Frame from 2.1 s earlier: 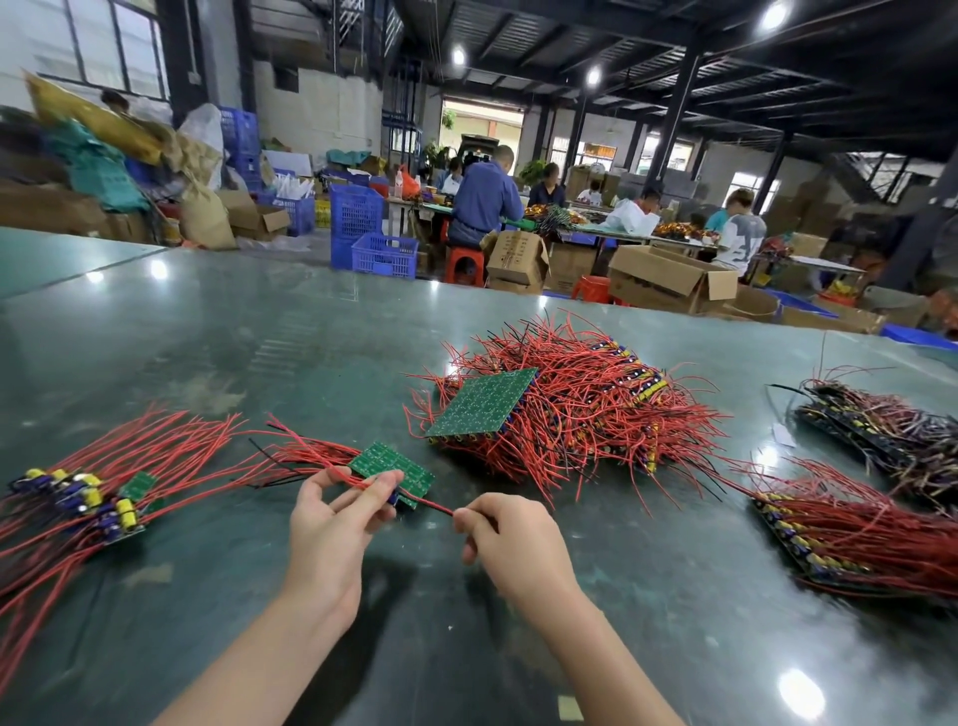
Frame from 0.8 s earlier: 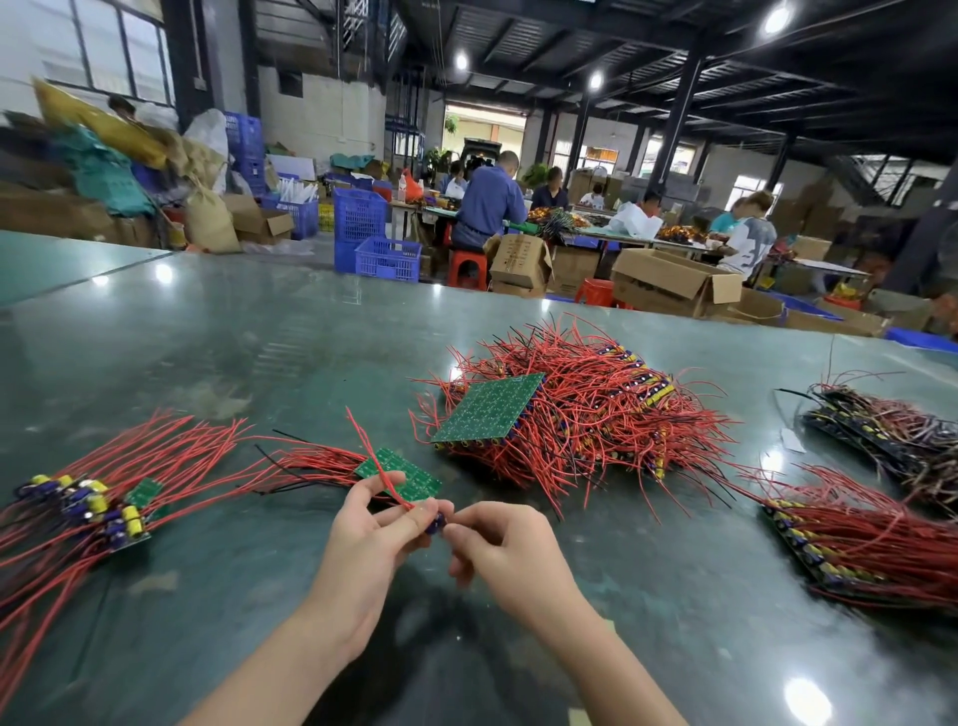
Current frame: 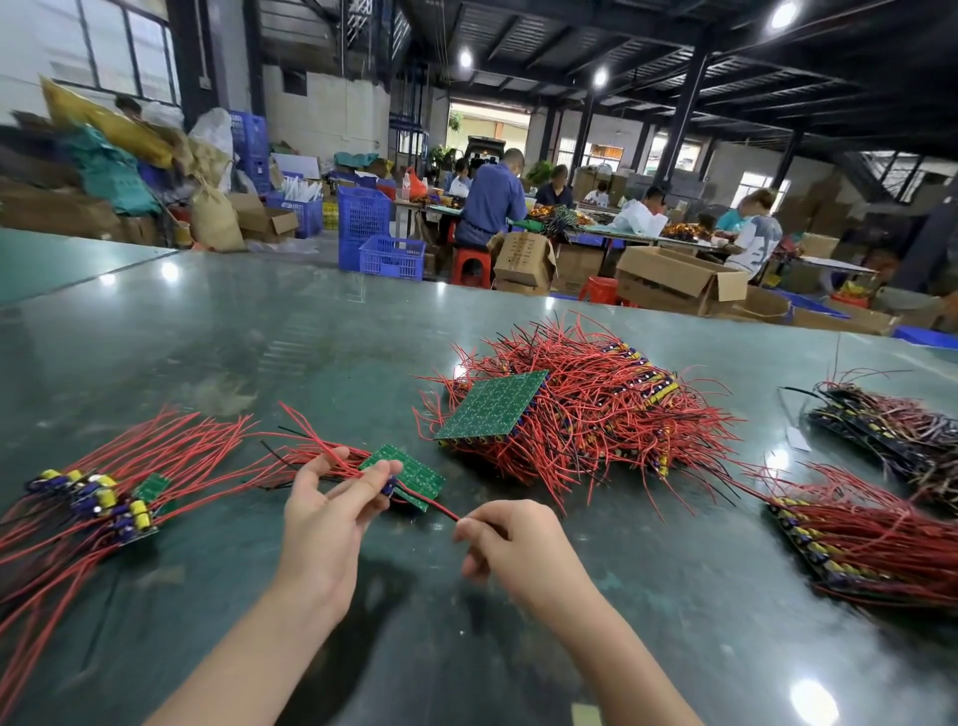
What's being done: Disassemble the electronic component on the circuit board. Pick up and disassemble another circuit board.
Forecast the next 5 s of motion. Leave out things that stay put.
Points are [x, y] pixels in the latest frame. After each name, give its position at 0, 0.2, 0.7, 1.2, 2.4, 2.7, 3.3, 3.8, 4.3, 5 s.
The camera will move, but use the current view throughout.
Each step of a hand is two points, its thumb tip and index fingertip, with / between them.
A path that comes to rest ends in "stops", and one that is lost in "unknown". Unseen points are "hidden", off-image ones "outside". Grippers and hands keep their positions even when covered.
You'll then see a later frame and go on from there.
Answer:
small wired circuit module: [389, 488] [361, 477] [331, 481] [313, 466] hidden hidden hidden hidden hidden hidden
green circuit board panel with red wires: [404, 475] [404, 475] [404, 475] [404, 475] [468, 512] [476, 535] [482, 504] [462, 506] [444, 494] [445, 507]
left hand: [375, 464]/[346, 450] [349, 454]/[323, 448] [330, 433]/[350, 456] [328, 464]/[343, 468] [462, 495]/[454, 466] [466, 511]/[399, 458] [459, 496]/[433, 474] [455, 504]/[453, 476] [430, 487]/[454, 471] [441, 496]/[451, 474]
right hand: [462, 524]/[458, 550] [467, 527]/[461, 549] [508, 485]/[489, 496] [498, 506]/[483, 507] [491, 511]/[503, 484] [469, 529]/[499, 473] [486, 487]/[497, 444] [465, 495]/[488, 476] [466, 484]/[458, 472] [488, 506]/[482, 495]

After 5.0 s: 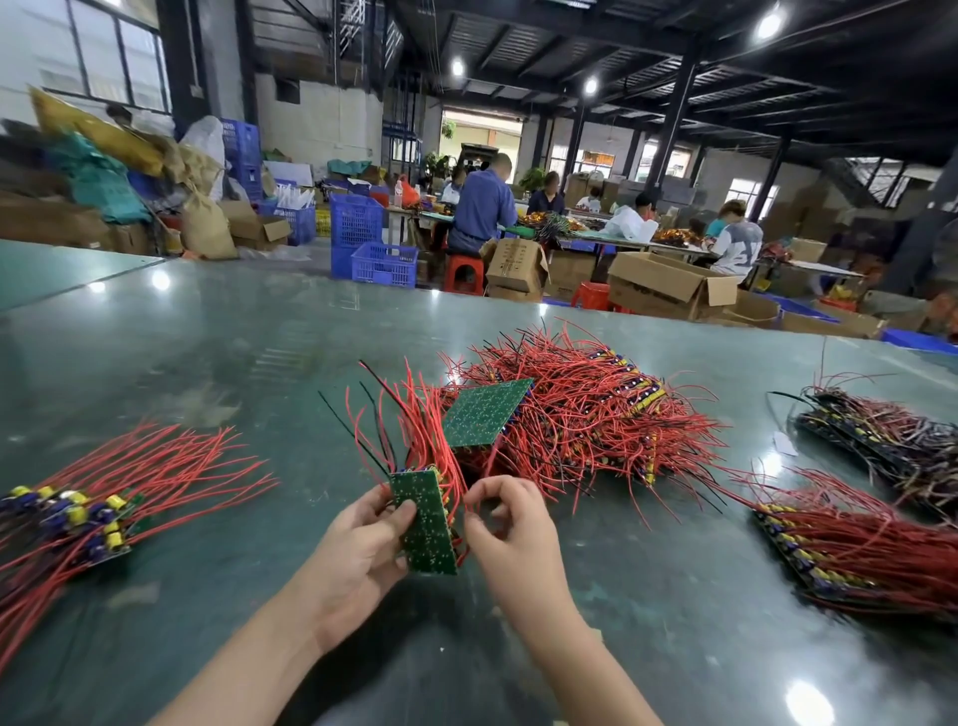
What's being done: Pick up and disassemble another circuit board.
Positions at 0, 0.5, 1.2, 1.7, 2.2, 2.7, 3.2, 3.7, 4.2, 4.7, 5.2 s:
green circuit board panel with red wires: [424, 521] [421, 524] [429, 536] [428, 542] [429, 540] [432, 548] [439, 552] [442, 553] [434, 499] [446, 524] [439, 532]
left hand: [421, 509]/[431, 487] [413, 511]/[417, 486] [422, 520]/[426, 496] [424, 524]/[425, 499] [424, 536]/[422, 512] [429, 543]/[428, 520] [431, 546]/[432, 526] [436, 545]/[439, 526] [434, 522]/[432, 496] [435, 532]/[440, 508] [436, 544]/[432, 514]
right hand: [469, 518]/[461, 507] [442, 524]/[440, 496] [443, 527]/[448, 498] [435, 524]/[435, 509] [441, 533]/[432, 503] [439, 535]/[447, 523] [440, 530]/[450, 527] [444, 529]/[457, 530] [468, 487]/[463, 491] [456, 515]/[473, 470] [452, 528]/[466, 526]

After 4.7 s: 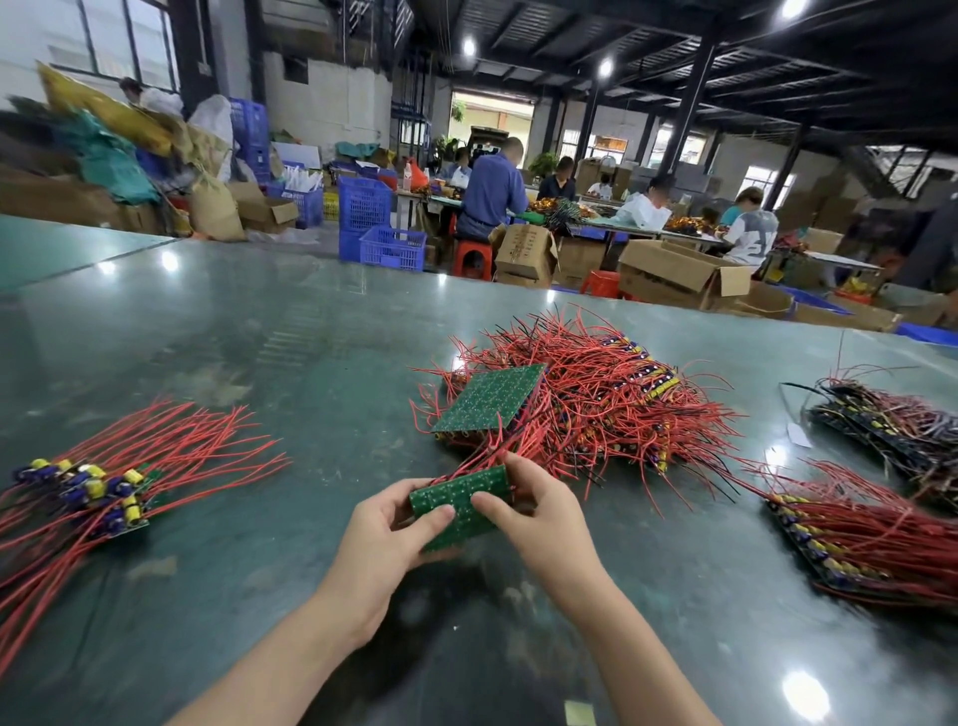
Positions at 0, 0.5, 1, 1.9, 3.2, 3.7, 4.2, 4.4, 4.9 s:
green circuit board panel with red wires: [461, 506] [454, 513] [444, 505] [310, 509] stops
left hand: [450, 513]/[454, 490] [449, 525]/[447, 495] [449, 515]/[445, 488] [483, 510]/[461, 473] [447, 503]/[453, 469] [436, 506]/[442, 472] [443, 513]/[450, 483] [445, 517]/[454, 493] [442, 493]/[438, 464]
right hand: [470, 497]/[487, 454] [466, 510]/[481, 508] [463, 499]/[470, 496] [478, 473]/[475, 457] [467, 497]/[453, 466] [460, 495]/[452, 473] [461, 501]/[457, 486] [464, 500]/[459, 492] [465, 490]/[458, 490]

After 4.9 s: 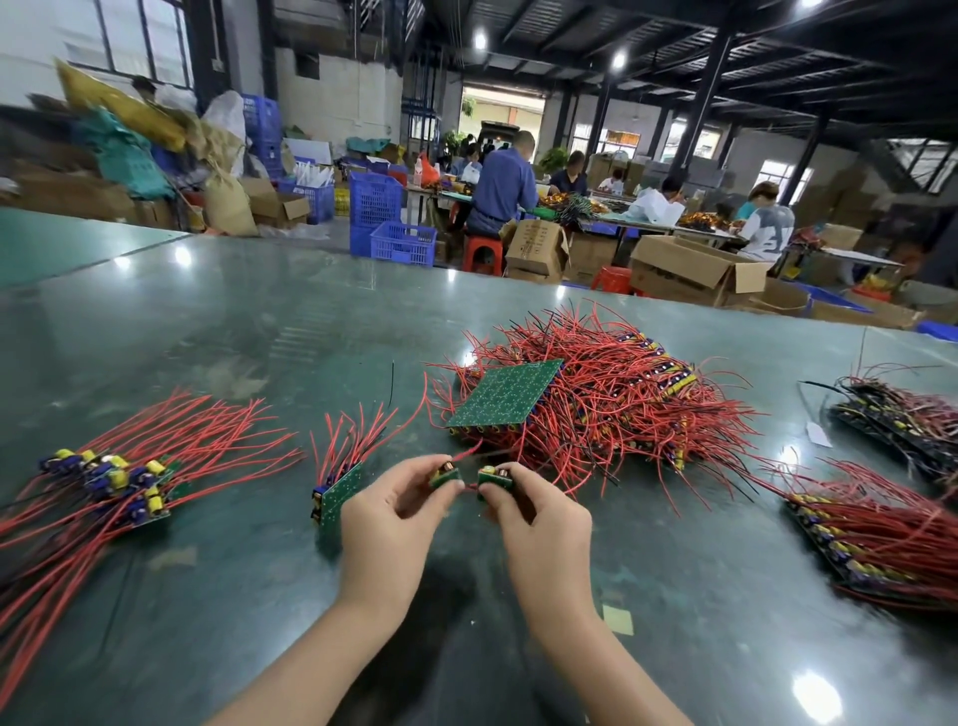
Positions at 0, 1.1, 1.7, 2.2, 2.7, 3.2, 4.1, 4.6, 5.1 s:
small wired circuit module: [503, 479] [485, 472] [484, 481] [501, 476] [490, 478] [479, 488] [497, 499] [492, 500] [497, 493]
small wired circuit module: [486, 476] [466, 469] [465, 477] [450, 469] [409, 495] [403, 502] [393, 514] stops
short green circuit board piece with wires: [443, 476] [422, 484] hidden hidden hidden [387, 476] stops
left hand: [460, 487]/[457, 459] [472, 482]/[465, 457] [466, 491]/[475, 460] [455, 483]/[456, 457] [428, 489]/[380, 418] [488, 514]/[484, 486] [498, 510]/[473, 542] [498, 517]/[467, 543] [494, 508]/[473, 534]
right hand: [483, 485]/[476, 485] [481, 482]/[479, 456] [479, 490]/[471, 463] [492, 481]/[491, 481] [486, 479]/[491, 464] [476, 489]/[487, 482] [506, 464]/[503, 448] [518, 458]/[510, 452] [498, 468]/[506, 473]

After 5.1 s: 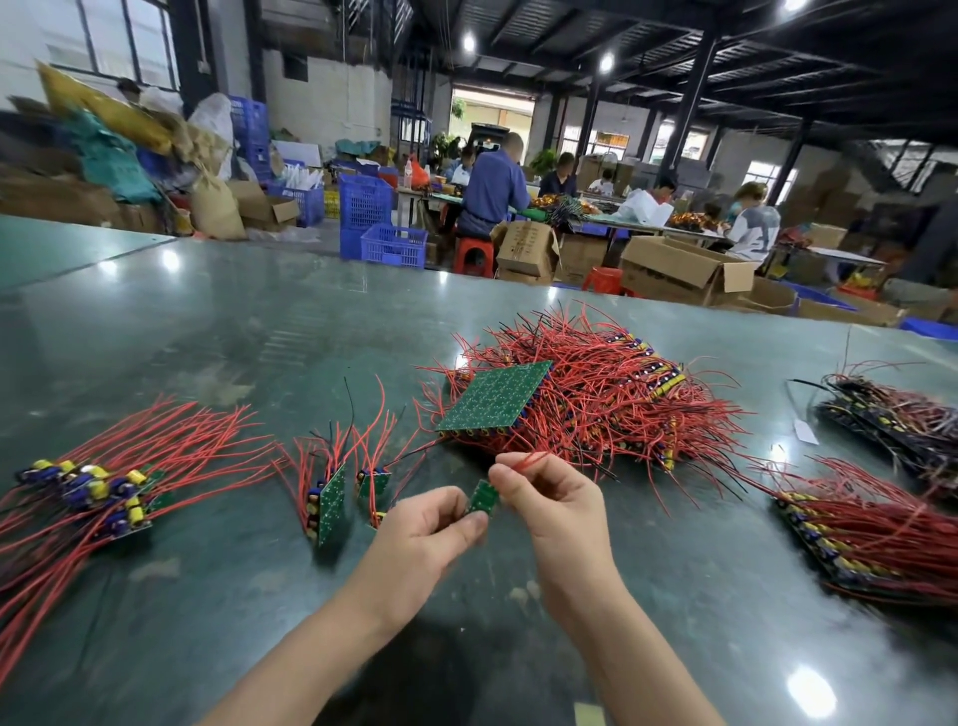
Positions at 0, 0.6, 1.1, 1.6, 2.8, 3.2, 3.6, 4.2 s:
small wired circuit module: [484, 497] [488, 506] [492, 498] [520, 480] [196, 423] [207, 483] stops
small wired circuit module: [379, 519] [379, 519] [379, 519] [379, 519] [379, 519] [379, 519] [388, 513] [451, 503]
left hand: [482, 513]/[461, 539] [489, 522]/[458, 545] [477, 506]/[482, 537] [463, 501]/[471, 532] [185, 434]/[188, 423] [359, 489]/[396, 470] [366, 557]/[376, 527] [445, 500]/[423, 502]
right hand: [485, 472]/[493, 477] [503, 467]/[505, 472] [560, 435]/[570, 459] [593, 422]/[608, 447] [518, 446]/[489, 469] [489, 463]/[466, 489] [461, 500]/[444, 507] [445, 516]/[447, 490]

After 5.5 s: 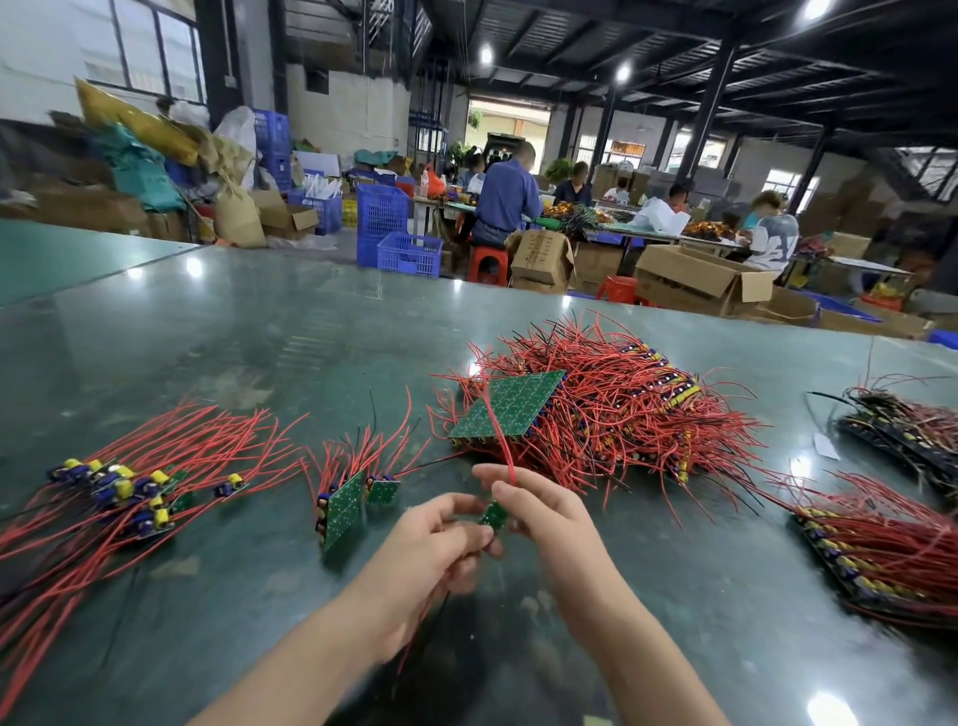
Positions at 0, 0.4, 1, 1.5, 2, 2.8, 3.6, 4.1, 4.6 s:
small wired circuit module: [494, 515] [495, 504] [510, 526] [520, 550] [509, 517] [511, 497] [502, 508] [491, 510] [504, 507]
left hand: [488, 535]/[497, 513] [499, 501]/[487, 513] [516, 523]/[496, 539] [528, 541]/[504, 556] [499, 536]/[513, 523] [495, 515]/[508, 537] [496, 529]/[496, 531] [475, 519]/[484, 525] [487, 528]/[498, 527]
right hand: [489, 487]/[470, 472] [497, 482]/[494, 475] [552, 456]/[552, 450] [595, 446]/[586, 437] [592, 427]/[564, 431] [505, 476]/[495, 475] [494, 481]/[491, 493] [484, 484]/[480, 490] [499, 480]/[492, 475]

